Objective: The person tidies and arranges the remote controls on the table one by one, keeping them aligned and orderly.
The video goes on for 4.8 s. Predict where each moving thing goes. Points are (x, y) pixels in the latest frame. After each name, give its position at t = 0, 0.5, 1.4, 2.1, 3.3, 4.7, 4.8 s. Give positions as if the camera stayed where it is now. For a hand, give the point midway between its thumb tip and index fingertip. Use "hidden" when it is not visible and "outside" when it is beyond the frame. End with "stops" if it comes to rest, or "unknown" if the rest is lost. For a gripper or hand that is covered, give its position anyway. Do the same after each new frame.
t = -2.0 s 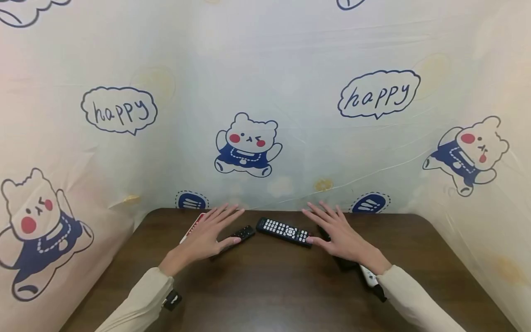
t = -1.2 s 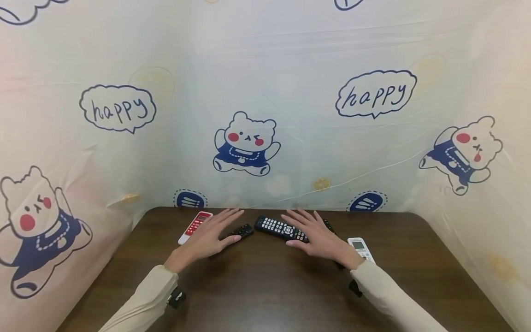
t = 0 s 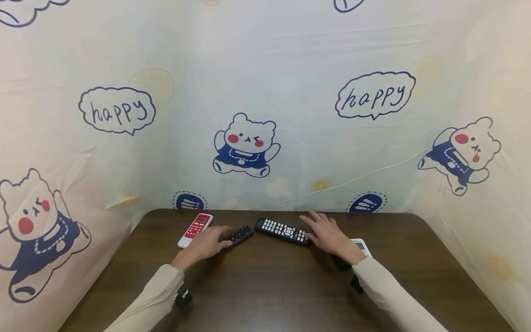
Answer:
long black remote: (334, 244) (333, 244) (328, 243) (322, 241) (310, 252) (295, 271) (294, 273)
right hand: (296, 226) (315, 229) (318, 226) (315, 223) (304, 232) (288, 250) (287, 250)

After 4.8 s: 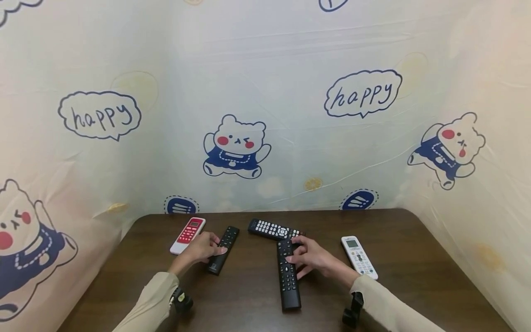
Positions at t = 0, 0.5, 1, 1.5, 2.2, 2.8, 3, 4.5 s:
long black remote: (288, 274) (284, 279) (282, 282) (281, 282) (281, 283) (280, 283) (279, 276) (279, 276)
right hand: (281, 251) (277, 256) (275, 259) (274, 260) (272, 259) (272, 260) (272, 256) (319, 230)

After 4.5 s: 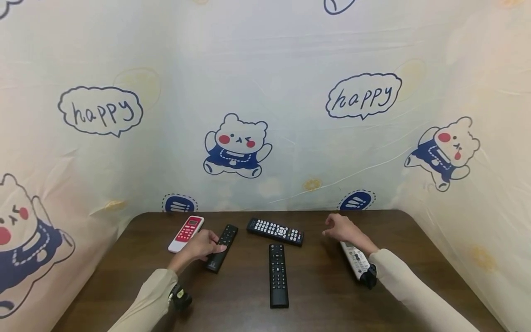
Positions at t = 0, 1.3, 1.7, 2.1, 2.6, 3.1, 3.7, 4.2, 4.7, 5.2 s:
white remote with display: (355, 258) (355, 258) (352, 256) (348, 252) (339, 244) (330, 245) (322, 250) (318, 257) (313, 259) (309, 262)
right hand: (318, 230) (341, 240) (340, 242) (337, 236) (331, 226) (322, 226) (313, 231) (308, 237) (303, 240) (300, 242)

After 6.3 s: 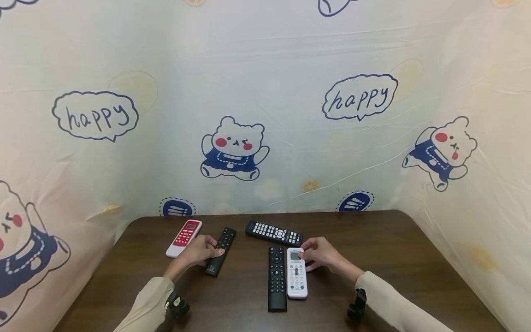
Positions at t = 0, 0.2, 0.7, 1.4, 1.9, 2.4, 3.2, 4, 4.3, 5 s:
black remote with white buttons: (274, 233) (274, 233) (274, 233) (274, 233) (274, 233) (274, 233) (272, 232) (286, 209) (299, 209) (322, 224)
right hand: (292, 254) (292, 255) (292, 254) (296, 244) (293, 237) (286, 227) (278, 237) (288, 209) (301, 196) (320, 200)

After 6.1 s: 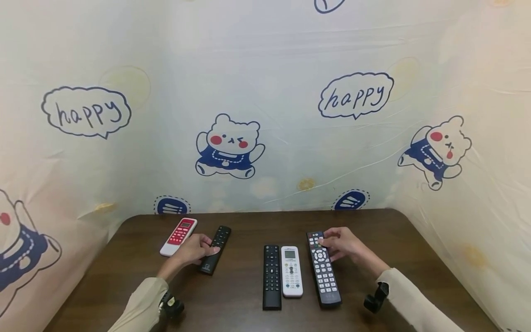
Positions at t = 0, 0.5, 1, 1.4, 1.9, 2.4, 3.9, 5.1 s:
short black remote: (216, 250) (215, 249) (215, 250) (215, 250) (216, 250) (215, 250) (243, 259) (248, 273)
left hand: (206, 249) (206, 249) (206, 249) (206, 249) (207, 248) (205, 247) (233, 249) (237, 264)

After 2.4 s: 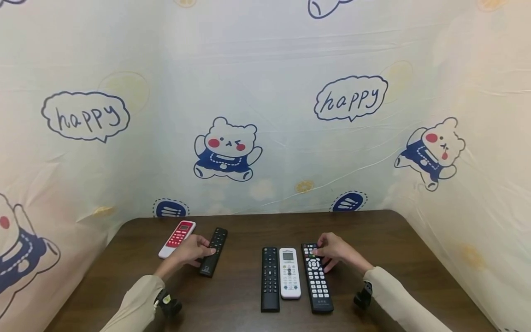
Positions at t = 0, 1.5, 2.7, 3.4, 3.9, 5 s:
short black remote: (213, 252) (241, 261) (247, 275) stops
left hand: (203, 249) (232, 251) (235, 265) (230, 261) (199, 243) (169, 229)

